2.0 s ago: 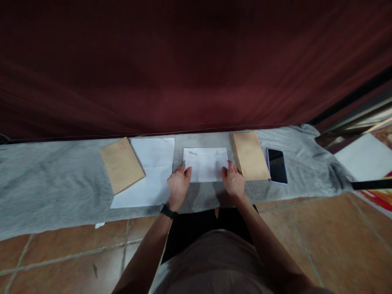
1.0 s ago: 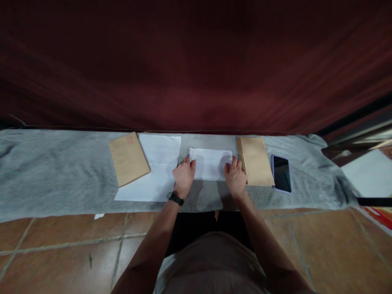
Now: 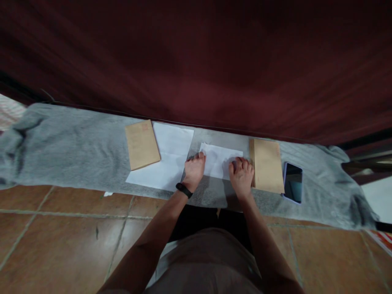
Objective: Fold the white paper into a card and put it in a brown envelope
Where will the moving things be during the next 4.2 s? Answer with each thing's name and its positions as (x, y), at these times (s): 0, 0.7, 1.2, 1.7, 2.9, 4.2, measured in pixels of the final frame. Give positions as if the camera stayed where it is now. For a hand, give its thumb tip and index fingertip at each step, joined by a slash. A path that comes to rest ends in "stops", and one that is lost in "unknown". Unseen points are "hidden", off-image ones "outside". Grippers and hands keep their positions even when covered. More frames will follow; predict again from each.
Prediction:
left hand: (204, 158)/(201, 157) (202, 160)/(202, 156) (202, 158)/(200, 147) (222, 170)/(221, 158) (207, 172)/(203, 159) (199, 167)/(197, 157)
right hand: (232, 165)/(236, 159) (223, 170)/(231, 159) (221, 169)/(230, 158) (224, 170)/(230, 158) (226, 185)/(234, 172) (228, 185)/(234, 172)

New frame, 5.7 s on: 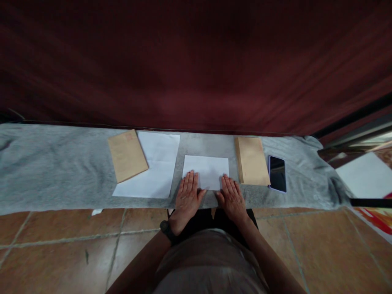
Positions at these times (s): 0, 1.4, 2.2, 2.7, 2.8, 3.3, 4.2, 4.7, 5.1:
left hand: (203, 191)/(197, 175) (197, 186)/(196, 172) (212, 178)/(209, 165) (200, 177)/(195, 163) (200, 177)/(196, 163) (199, 177)/(196, 163) (217, 172)/(211, 159) (199, 169)/(192, 157) (195, 170)/(190, 158)
right hand: (217, 194)/(221, 178) (210, 188)/(212, 174) (216, 188)/(221, 174) (217, 185)/(221, 172) (214, 182)/(217, 169) (205, 173)/(207, 162) (218, 173)/(220, 161) (216, 172)/(220, 161) (200, 182)/(203, 169)

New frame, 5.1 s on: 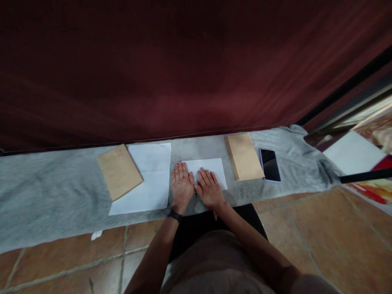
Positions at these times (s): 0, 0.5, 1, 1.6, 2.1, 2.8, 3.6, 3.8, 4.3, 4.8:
folded white paper: (201, 175) (201, 175) (201, 175) (200, 174) (200, 175) (203, 163) (206, 174) (204, 177) stops
left hand: (190, 175)/(184, 164) (190, 174)/(182, 163) (208, 180)/(203, 168) (197, 178)/(194, 166) (184, 179)/(178, 171) (189, 178)/(190, 169) (188, 187)/(182, 183) (183, 189)/(181, 182) (202, 194)/(199, 182) (207, 196)/(201, 180)
right hand: (196, 185)/(198, 172) (215, 186)/(220, 172) (218, 185)/(220, 172) (203, 172)/(205, 161) (213, 172)/(218, 160) (212, 180)/(204, 170) (211, 183)/(210, 187) (212, 191)/(206, 194) (210, 197)/(207, 184) (211, 196)/(208, 182)

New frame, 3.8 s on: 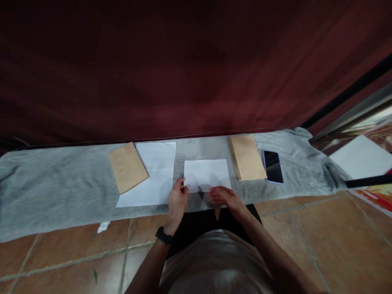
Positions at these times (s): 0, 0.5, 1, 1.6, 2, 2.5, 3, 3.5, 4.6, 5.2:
left hand: (186, 187)/(185, 180) (204, 192)/(202, 180) (209, 194)/(203, 179) (194, 195)/(191, 180) (195, 193)/(191, 180) (215, 179)/(211, 168) (197, 176)/(193, 165) (195, 178)/(192, 166) (200, 175)/(196, 165) (208, 175)/(206, 164)
right hand: (214, 189)/(208, 192) (212, 196)/(209, 182) (213, 195)/(210, 181) (200, 194)/(200, 180) (207, 194)/(206, 181) (211, 196)/(206, 183) (210, 192)/(207, 181) (201, 177)/(200, 168) (210, 185)/(209, 174) (210, 185)/(209, 174)

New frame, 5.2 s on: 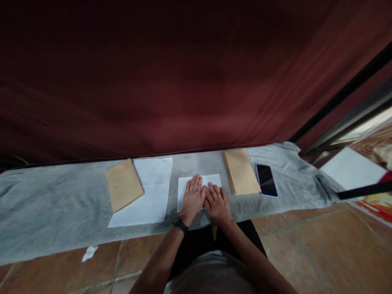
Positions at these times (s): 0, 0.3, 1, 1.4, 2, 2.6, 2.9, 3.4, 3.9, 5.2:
left hand: (203, 190)/(201, 179) (202, 187)/(200, 176) (201, 215)/(203, 202) (198, 222)/(198, 206) (207, 197)/(201, 185) (207, 197)/(202, 184) (207, 223)/(206, 206) (210, 229)/(206, 209) (212, 233)/(207, 210) (207, 202)/(205, 188)
right hand: (206, 200)/(205, 189) (205, 200)/(204, 188) (211, 199)/(213, 186) (203, 217)/(201, 202) (207, 217)/(205, 205) (208, 216)/(205, 205) (212, 209)/(207, 199) (199, 195)/(199, 184) (202, 192)/(202, 181) (213, 215)/(212, 200)

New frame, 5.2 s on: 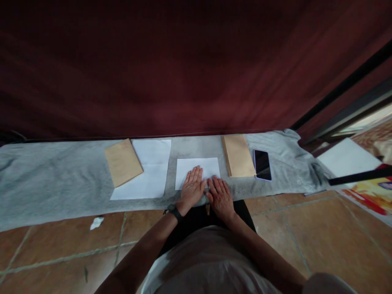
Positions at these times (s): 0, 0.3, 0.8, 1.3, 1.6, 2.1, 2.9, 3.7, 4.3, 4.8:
left hand: (204, 182)/(201, 170) (194, 180)/(190, 169) (190, 180)/(187, 170) (200, 172)/(199, 163) (195, 174)/(197, 163) (196, 171)/(197, 161) (198, 183)/(200, 172) (199, 183)/(200, 171) (202, 172)/(199, 162) (198, 180)/(200, 170)
right hand: (208, 194)/(208, 181) (208, 192)/(209, 180) (197, 193)/(197, 181) (198, 192)/(198, 182) (199, 179)/(198, 171) (201, 172)/(200, 163) (202, 172)/(202, 163) (200, 169)/(199, 162) (206, 177)/(205, 168) (206, 178)/(205, 168)

